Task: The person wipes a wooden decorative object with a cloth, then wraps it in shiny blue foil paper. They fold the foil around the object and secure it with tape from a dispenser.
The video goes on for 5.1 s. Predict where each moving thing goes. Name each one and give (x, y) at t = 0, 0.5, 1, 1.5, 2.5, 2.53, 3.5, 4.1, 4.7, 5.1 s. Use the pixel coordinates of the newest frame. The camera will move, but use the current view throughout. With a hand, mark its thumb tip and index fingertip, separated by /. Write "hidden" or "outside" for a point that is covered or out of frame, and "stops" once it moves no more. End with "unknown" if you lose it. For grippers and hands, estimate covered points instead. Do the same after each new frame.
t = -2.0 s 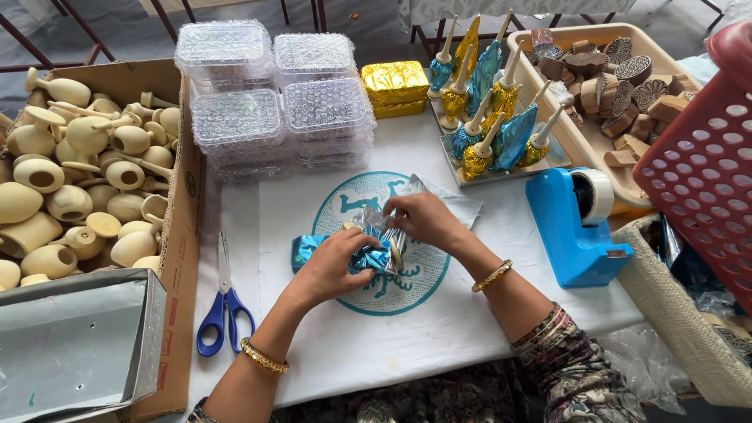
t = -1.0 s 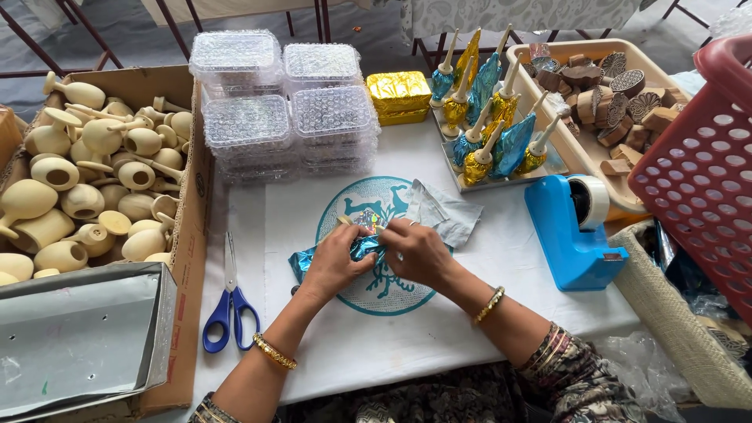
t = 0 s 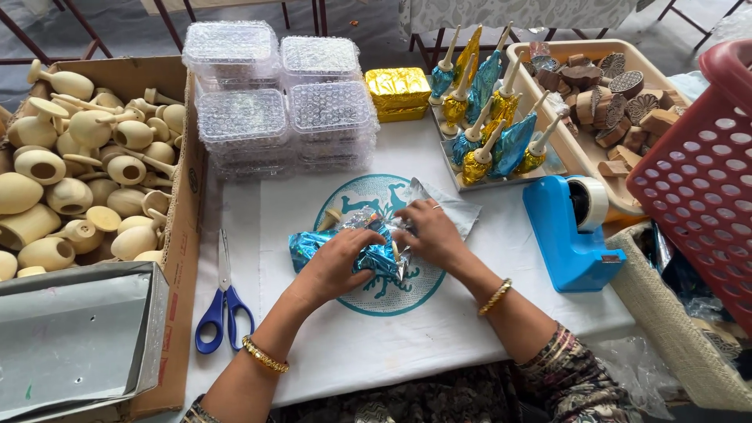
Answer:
wooden ornament in shiny blue foil: (358, 244) (354, 245) (353, 246) (356, 240) (365, 246) (365, 246) (371, 243) (373, 237) stops
left hand: (370, 273)/(382, 240) (368, 285)/(386, 248) (373, 284)/(385, 256) (372, 281)/(380, 229) (355, 257)/(350, 227) (352, 256)/(350, 229) (355, 240)/(356, 233) (387, 275)/(395, 260) stops
right hand: (398, 232)/(399, 219) (364, 220)/(365, 216) (365, 215)/(368, 211) (376, 225)/(375, 219) (399, 290)/(381, 244) (399, 290)/(381, 243) (403, 291)/(390, 243) (401, 262)/(396, 231) (403, 237)/(405, 229) (394, 230)/(403, 218)

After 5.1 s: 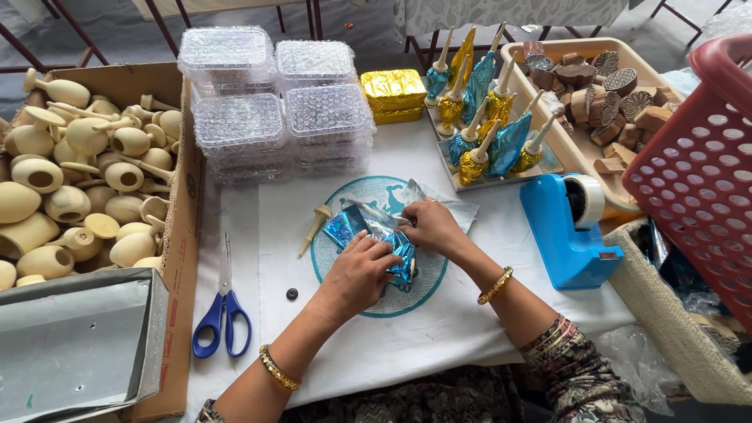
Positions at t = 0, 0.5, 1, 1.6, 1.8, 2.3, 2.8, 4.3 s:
left hand: (392, 278)/(400, 260) (389, 276)/(401, 263) (390, 277)/(397, 251) (390, 270)/(387, 232) (391, 276)/(391, 230) (397, 280)/(379, 256) (391, 273)/(386, 255) (371, 258)/(381, 255)
right hand: (396, 231)/(405, 218) (382, 227)/(389, 223) (396, 240)/(391, 224) (400, 251)/(402, 246) (402, 254)/(400, 249) (404, 251)/(402, 246) (403, 265)/(402, 259) (392, 249)/(394, 245)

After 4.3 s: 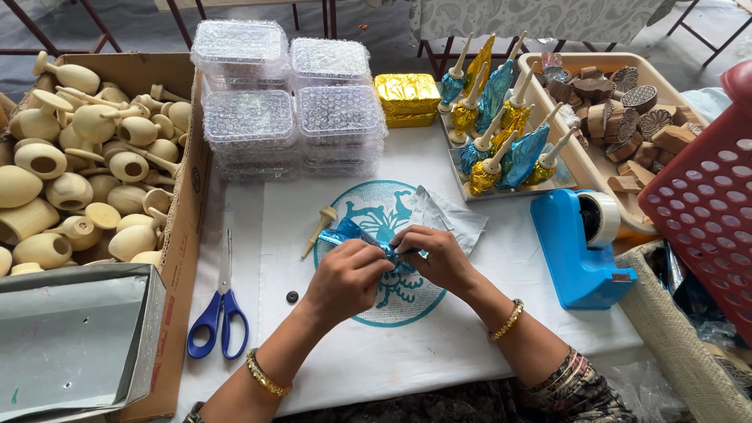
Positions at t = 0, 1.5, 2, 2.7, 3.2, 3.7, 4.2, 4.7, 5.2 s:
piece of clear tape: hidden hidden hidden hidden hidden hidden (607, 253) (612, 265) (615, 285)
left hand: (376, 265)/(387, 263) (381, 257)/(390, 232) (382, 255)/(380, 253) (383, 250)/(392, 233) (383, 255)/(389, 239) (379, 258)/(381, 242) stops
right hand: (397, 257)/(400, 253) (400, 245)/(395, 244) (403, 251)/(396, 249) (390, 262)/(393, 244) (392, 259)/(393, 241) (583, 224)/(587, 217) (600, 257)/(609, 235) (616, 276)/(639, 249) (607, 289)/(630, 275)

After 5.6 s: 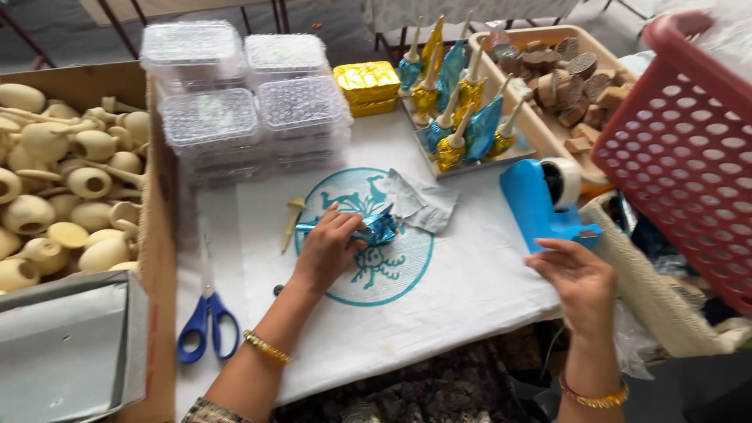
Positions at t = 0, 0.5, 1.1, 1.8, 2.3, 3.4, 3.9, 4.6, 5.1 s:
piece of clear tape: (535, 251) (372, 225) (371, 219) hidden hidden hidden hidden hidden hidden
left hand: (363, 243)/(365, 226) (364, 245)/(363, 232) (367, 244)/(363, 233) (365, 243)/(370, 228) (365, 243)/(369, 226) (365, 243)/(367, 226) (372, 248)/(369, 228) (371, 237)/(372, 219) (377, 238)/(383, 222)
right hand: (531, 261)/(539, 242) (380, 238)/(376, 236) (374, 229)/(378, 213) (373, 228)/(379, 213) (376, 233)/(390, 221) (376, 230)/(377, 210) (391, 237)/(381, 216) (395, 238)/(391, 226) (392, 227)/(394, 222)

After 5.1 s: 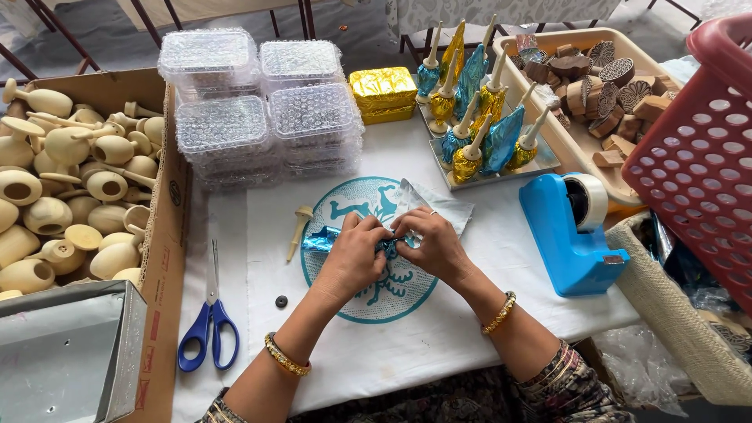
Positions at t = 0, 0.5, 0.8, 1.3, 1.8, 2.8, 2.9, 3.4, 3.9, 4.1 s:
wooden ornament in shiny blue foil: (364, 242) (363, 243) (363, 241) (360, 243) (363, 234) (405, 212) (402, 212) (388, 224) (386, 228) (384, 234)
slender wooden finial lid: (298, 231) (298, 231) (298, 231) (298, 231) (298, 231) (298, 231) (298, 231) (359, 217) (406, 225) (402, 211)
left hand: (381, 254)/(388, 237) (382, 255)/(388, 237) (381, 254)/(386, 239) (380, 258)/(378, 208) (338, 223)/(341, 213) (393, 249)/(382, 217) (390, 248)/(379, 211) (373, 244)/(370, 207) (399, 228)/(396, 206) (387, 215)/(384, 192)
right hand: (397, 242)/(399, 237) (398, 240)/(397, 237) (400, 241)/(399, 239) (378, 264)/(371, 230) (374, 260)/(371, 218) (324, 247)/(302, 241) (313, 243)/(288, 236) (351, 219)/(350, 206) (406, 223)/(404, 216) (395, 219)/(397, 212)

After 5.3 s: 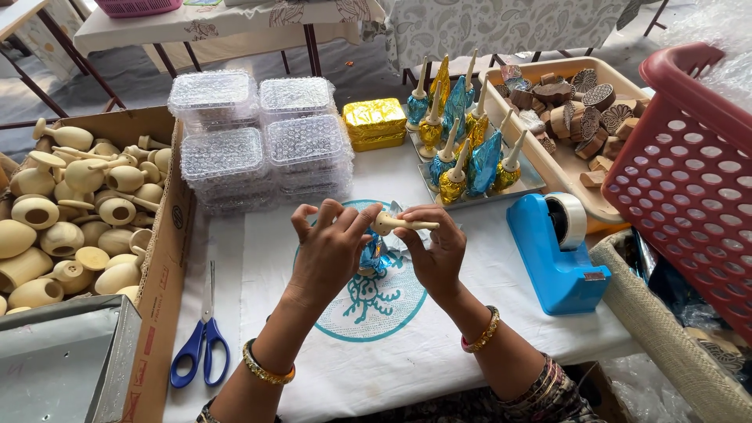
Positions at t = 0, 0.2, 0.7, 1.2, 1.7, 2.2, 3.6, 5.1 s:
slender wooden finial lid: (401, 223) (408, 216) (414, 210) (403, 202) (367, 198) (369, 205) hidden (375, 219)
left hand: (373, 236)/(376, 205) (370, 229)/(380, 206) (372, 230)/(377, 221) (375, 231)/(388, 222) (382, 237)/(377, 221) (368, 234)/(364, 220) (375, 271)/(374, 245) (376, 277)/(375, 247)
right hand: (396, 231)/(405, 219) (407, 223)/(417, 209) (424, 214)/(432, 200) (414, 205)/(424, 191) (361, 207)/(358, 188) (367, 208)/(360, 200) (370, 214)/(366, 218) (382, 206)/(378, 186)

